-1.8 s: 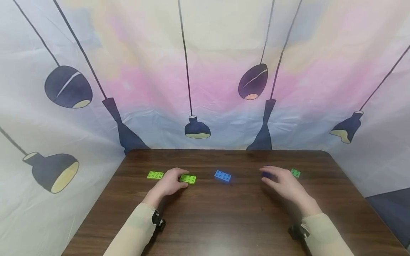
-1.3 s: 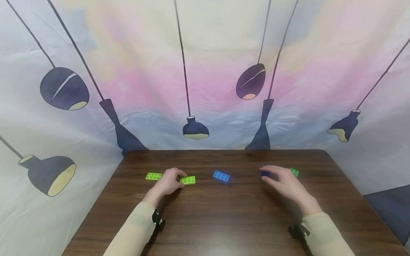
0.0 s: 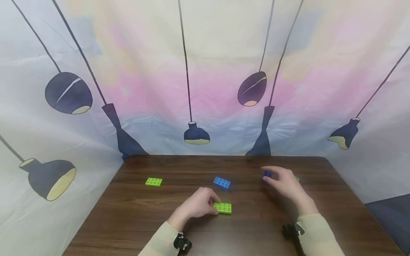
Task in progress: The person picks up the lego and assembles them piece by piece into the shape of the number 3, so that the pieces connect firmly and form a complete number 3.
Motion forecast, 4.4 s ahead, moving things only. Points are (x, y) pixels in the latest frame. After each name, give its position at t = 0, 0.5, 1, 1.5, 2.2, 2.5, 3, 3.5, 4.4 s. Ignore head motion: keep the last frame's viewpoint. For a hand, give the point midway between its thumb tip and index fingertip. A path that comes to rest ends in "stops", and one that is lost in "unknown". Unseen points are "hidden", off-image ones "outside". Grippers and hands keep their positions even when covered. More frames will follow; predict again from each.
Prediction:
right hand: (258, 174) (261, 171) (260, 173) (261, 176) (264, 179) stops

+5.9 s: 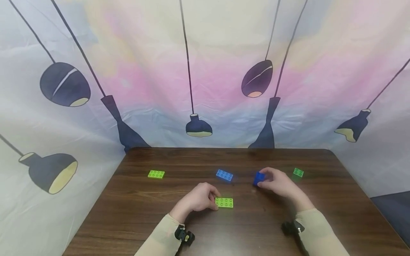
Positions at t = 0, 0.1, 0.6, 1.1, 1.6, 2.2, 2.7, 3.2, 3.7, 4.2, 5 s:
dark blue square lego brick: (259, 178) (257, 181) (252, 186) (247, 190) (240, 193) (233, 197) (231, 198) stops
right hand: (254, 180) (253, 181) (247, 186) (243, 191) (234, 194) (226, 199) (224, 201) (223, 201) (223, 202) (223, 198) (225, 198)

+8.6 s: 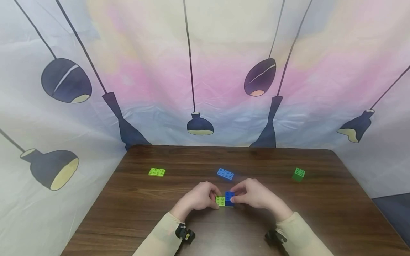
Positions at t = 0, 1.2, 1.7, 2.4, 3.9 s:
right hand: (225, 199) (225, 198) (227, 195) (226, 179) (225, 177)

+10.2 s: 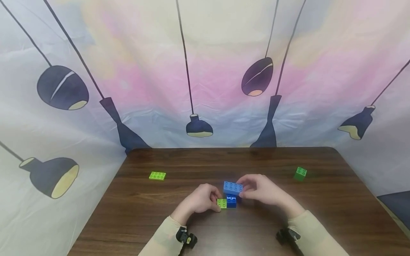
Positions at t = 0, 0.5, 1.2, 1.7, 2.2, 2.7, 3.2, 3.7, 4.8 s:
light blue rectangular lego brick: (233, 188) (229, 193) stops
right hand: (234, 191) (230, 195) (228, 196) stops

